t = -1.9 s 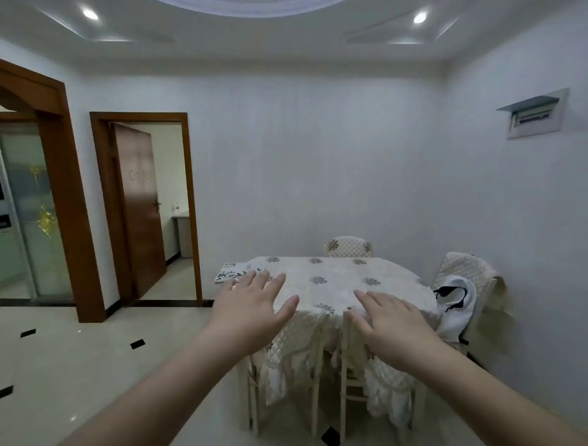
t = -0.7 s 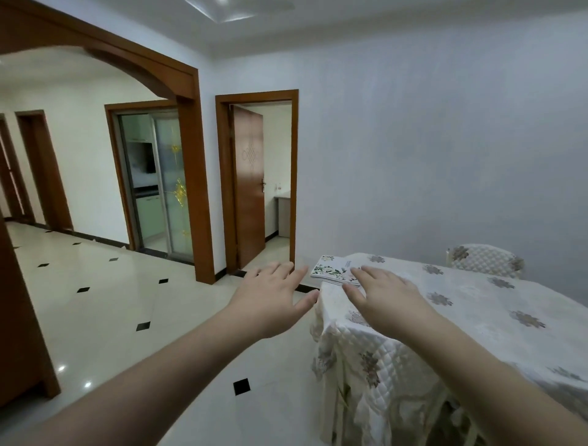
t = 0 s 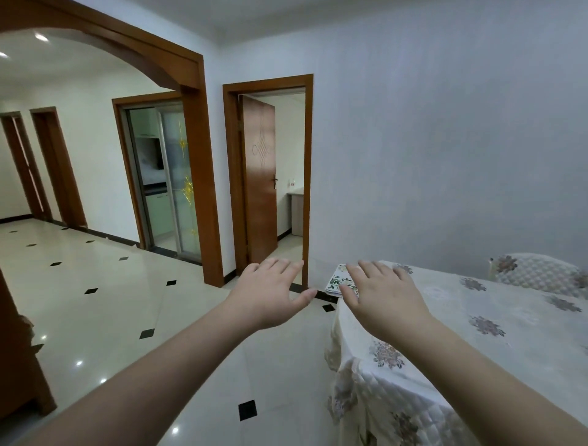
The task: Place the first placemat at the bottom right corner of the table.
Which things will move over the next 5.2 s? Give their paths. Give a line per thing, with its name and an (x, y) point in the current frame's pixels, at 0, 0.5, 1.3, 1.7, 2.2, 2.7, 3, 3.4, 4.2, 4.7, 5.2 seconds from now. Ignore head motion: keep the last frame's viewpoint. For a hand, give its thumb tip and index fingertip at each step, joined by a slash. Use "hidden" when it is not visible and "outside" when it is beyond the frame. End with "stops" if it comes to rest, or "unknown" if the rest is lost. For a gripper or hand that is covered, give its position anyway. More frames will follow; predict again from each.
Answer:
left hand: (317, 285)/(304, 256) (316, 249)/(307, 231) (253, 216)/(249, 205) (269, 207)/(266, 199) (288, 194)/(287, 189) (286, 191)/(287, 186) (294, 192)/(297, 186) (321, 200)/(326, 195) (362, 239)/(368, 244) (359, 271)/(365, 277) (357, 276)/(367, 281)
right hand: (342, 281)/(346, 262) (329, 244)/(331, 237) (261, 214)/(267, 205) (274, 208)/(279, 202) (293, 197)/(297, 192) (293, 194)/(299, 190) (300, 198)/(308, 195) (325, 207)/(335, 210) (365, 249)/(374, 252) (354, 276)/(363, 282) (357, 281)/(367, 287)

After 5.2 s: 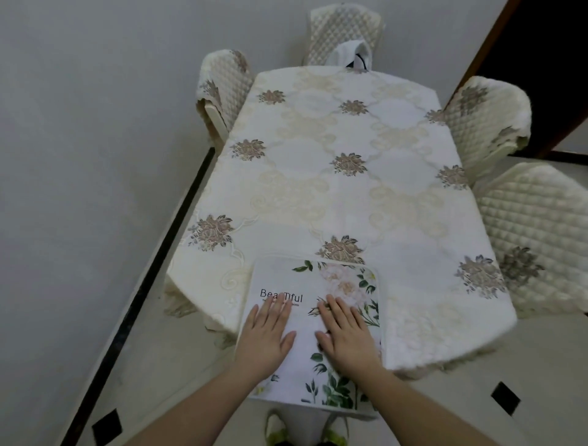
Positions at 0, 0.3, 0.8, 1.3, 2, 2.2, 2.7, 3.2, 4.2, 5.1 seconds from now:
white floral "Beautiful" placemat: (309, 331) (309, 331) (309, 331) (309, 331) (309, 329) (310, 328) (329, 324) (382, 341) outside outside
left hand: (291, 329)/(285, 306) (290, 329)/(285, 303) (283, 324)/(270, 300) (269, 326)/(272, 310) (256, 324)/(254, 308) (256, 320)/(257, 304) (272, 302)/(274, 283) (325, 308)/(314, 267) (557, 420)/(547, 359) outside
right hand: (319, 328)/(323, 304) (326, 329)/(332, 303) (349, 333)/(365, 306) (349, 331)/(366, 310) (358, 325)/(379, 295) (356, 332)/(380, 304) (387, 329)/(410, 299) (459, 369)/(492, 340) outside outside

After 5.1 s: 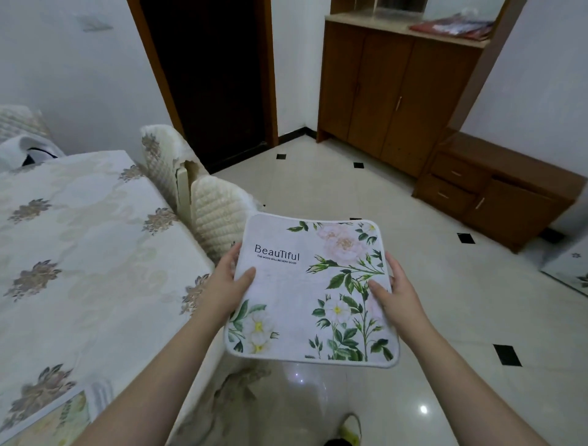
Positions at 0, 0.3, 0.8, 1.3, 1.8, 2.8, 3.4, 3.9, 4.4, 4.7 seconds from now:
white floral "Beautiful" placemat: (312, 285) (343, 251) (314, 230) (244, 208) (186, 205) (147, 262) (157, 278) (157, 289) stops
left hand: (255, 269)/(242, 243) (295, 235)/(282, 210) (266, 224)/(250, 205) (194, 217)/(172, 205) (135, 228)/(106, 223) (149, 312)/(111, 332) (166, 325)/(134, 351) (175, 329)/(151, 348) (131, 307)/(108, 331) (127, 315)/(105, 336)
right hand: (369, 283)/(382, 255) (392, 248)/(402, 224) (356, 219)/(360, 197) (280, 187)/(279, 166) (213, 177)/(206, 158) (126, 226)/(113, 230) (132, 246)/(121, 250) (137, 254)/(124, 259) (121, 294)/(101, 308) (126, 316)/(105, 330)

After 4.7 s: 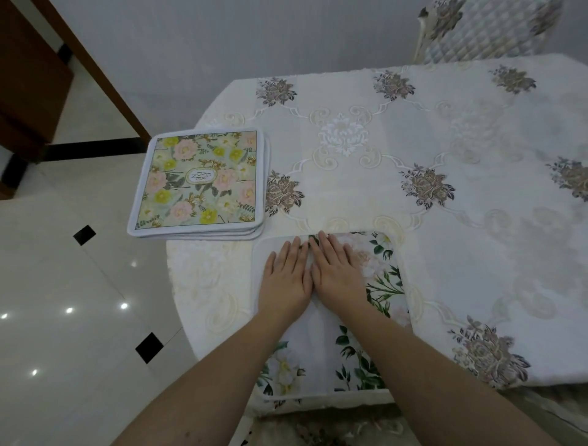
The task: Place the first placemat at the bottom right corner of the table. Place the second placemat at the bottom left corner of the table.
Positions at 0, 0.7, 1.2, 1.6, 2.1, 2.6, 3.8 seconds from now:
left hand: (308, 268)/(302, 243) (281, 285)/(268, 253) (313, 286)/(301, 259) (318, 324)/(310, 291) (310, 342)/(304, 304) (288, 362)/(279, 323) outside/(68, 411)
right hand: (316, 265)/(316, 244) (360, 273)/(370, 246) (334, 281)/(340, 254) (331, 313)/(336, 285) (347, 322)/(353, 292) (386, 336)/(391, 305) (171, 435)/(197, 382)

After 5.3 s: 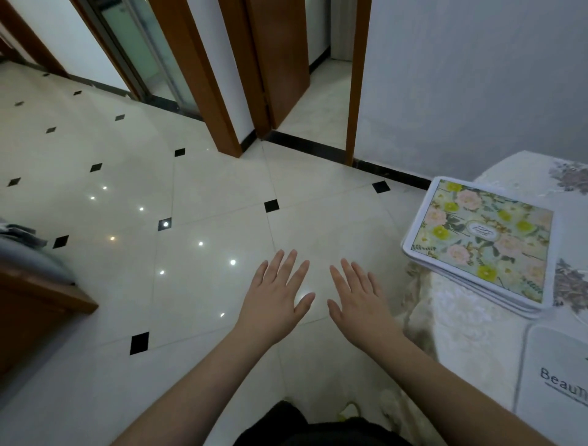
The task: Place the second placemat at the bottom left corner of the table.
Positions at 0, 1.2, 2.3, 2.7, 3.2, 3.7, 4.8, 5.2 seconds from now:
green placemat with yellow and pink flowers: (482, 232) (482, 232) (482, 232) (482, 232) (482, 232) (482, 232) (486, 220) (482, 215)
left hand: (313, 288)/(306, 257) (343, 186)/(347, 174) (462, 180)/(475, 183) (472, 194)/(486, 203) (462, 212)/(483, 222) (465, 209)/(499, 216) (487, 197)/(520, 194) (486, 185)/(517, 180)
right hand: (328, 296)/(335, 262) (355, 202)/(368, 197) (483, 199)/(502, 210) (468, 213)/(494, 227) (458, 221)/(470, 245) (460, 232)/(486, 261) (469, 231)/(503, 255) (476, 240)/(511, 269)

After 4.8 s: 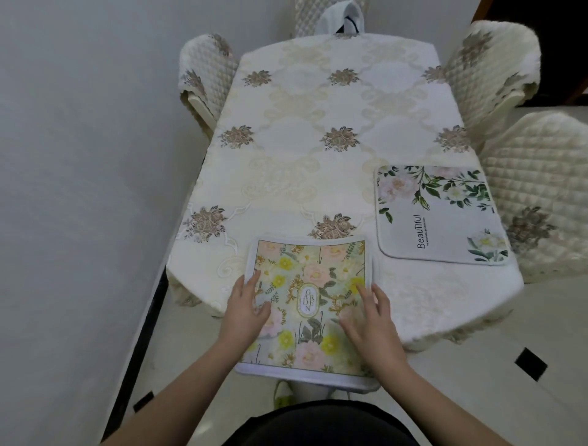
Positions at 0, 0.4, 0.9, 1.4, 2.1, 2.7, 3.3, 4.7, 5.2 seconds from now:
green placemat with yellow and pink flowers: (308, 301) (305, 306) (279, 312) (173, 358) (50, 399) (90, 292) (102, 241) (156, 167) (192, 158)
left hand: (268, 301)/(258, 270) (257, 306)/(241, 275) (224, 328)/(214, 299) (119, 390)/(102, 362) outside (33, 315)/(19, 294) (53, 254)/(43, 234) (129, 155)/(135, 137) (173, 138)/(183, 120)
right hand: (339, 319)/(357, 284) (350, 311)/(369, 277) (331, 309)/(341, 271) (222, 342)/(227, 298) (108, 381)/(98, 342) (142, 278)/(151, 245) (149, 235)/(160, 207) (179, 184)/(201, 170) (208, 183)/(232, 175)

